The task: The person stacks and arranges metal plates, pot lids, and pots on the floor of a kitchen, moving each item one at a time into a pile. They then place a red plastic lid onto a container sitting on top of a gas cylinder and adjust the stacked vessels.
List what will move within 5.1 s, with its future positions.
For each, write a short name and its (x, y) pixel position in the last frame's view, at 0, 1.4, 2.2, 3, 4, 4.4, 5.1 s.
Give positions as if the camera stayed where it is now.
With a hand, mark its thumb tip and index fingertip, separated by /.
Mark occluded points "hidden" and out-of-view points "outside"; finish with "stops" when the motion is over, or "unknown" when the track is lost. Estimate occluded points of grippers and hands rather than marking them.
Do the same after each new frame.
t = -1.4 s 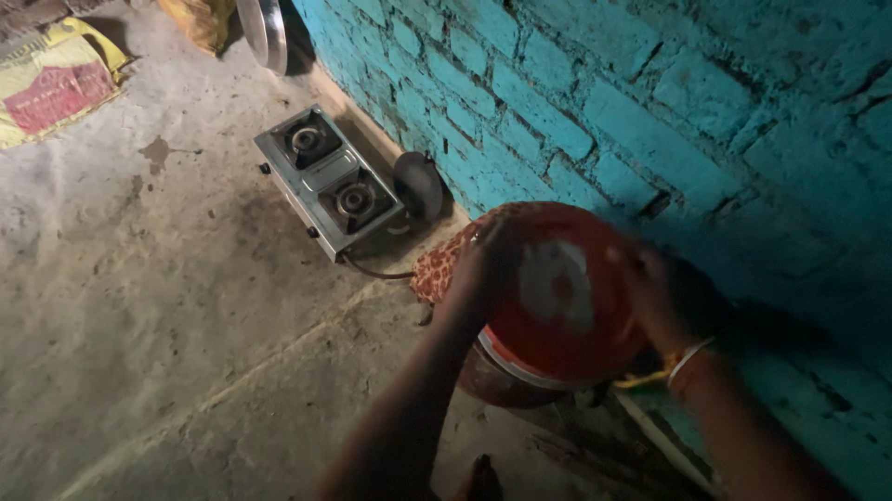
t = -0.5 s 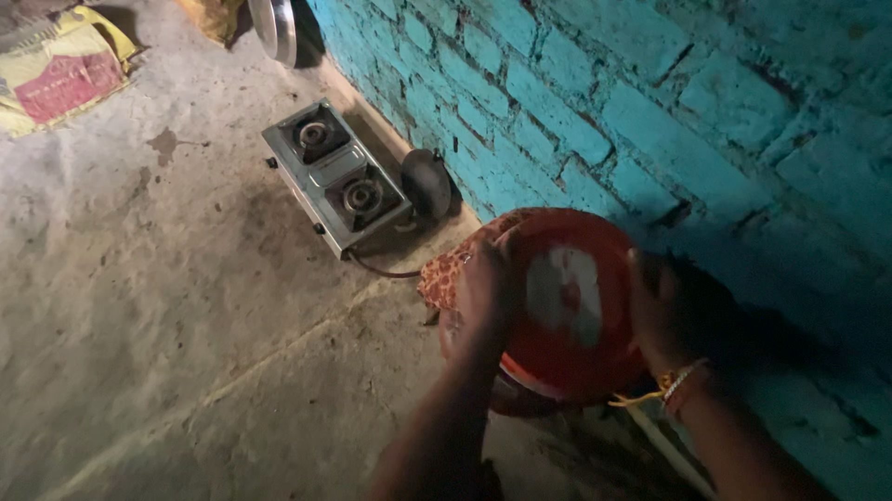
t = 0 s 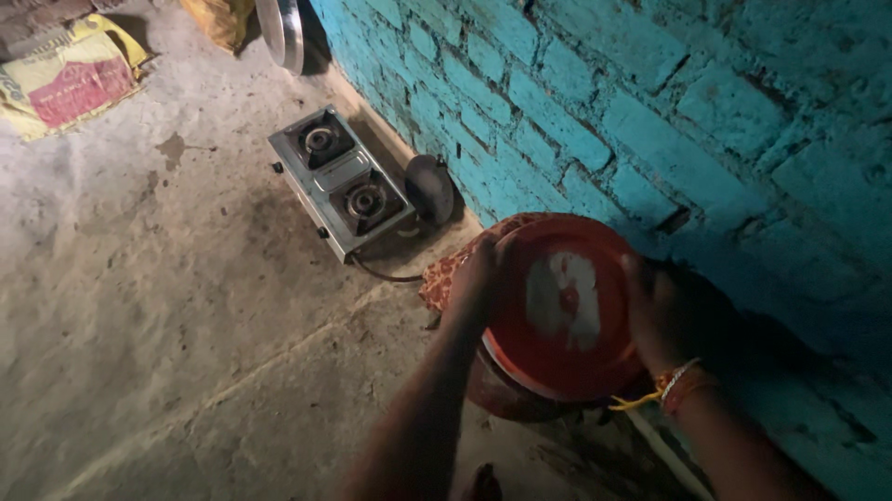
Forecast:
white plastic container with red lid: (567, 305) (579, 263) (575, 254) (563, 250) (524, 376) (463, 400) outside
left hand: (512, 239)/(511, 234) (503, 216)/(498, 219) (518, 224)/(497, 201) (505, 203)/(506, 178) (449, 325)/(435, 264) (397, 347)/(411, 304) (236, 476)/(268, 391)
right hand: (620, 257)/(632, 277) (682, 224)/(647, 234) (636, 275)/(649, 254) (617, 289)/(672, 256) (590, 432)/(643, 390) (528, 481)/(577, 438) outside

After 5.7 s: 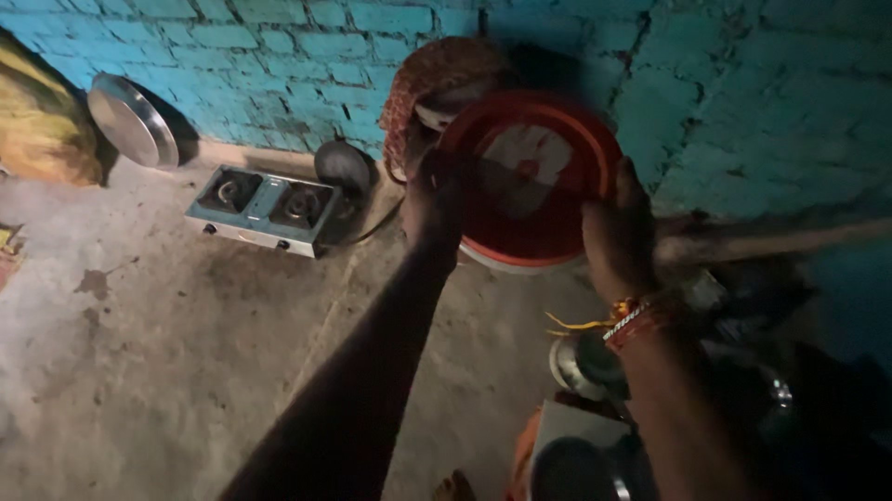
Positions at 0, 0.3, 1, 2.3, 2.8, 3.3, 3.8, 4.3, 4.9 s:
white plastic container with red lid: (527, 178) (553, 224) (522, 325) outside outside outside outside outside outside
left hand: (454, 173)/(440, 147) (466, 195)/(460, 172) (459, 264)/(452, 233) (551, 468)/(540, 423) (561, 467)/(549, 431) (557, 482)/(555, 454) (559, 487)/(567, 485) outside/(550, 483) outside/(585, 490)
right hand: (588, 201)/(615, 156) (608, 242)/(621, 191) (593, 355)/(615, 288) outside outside outside outside outside outside

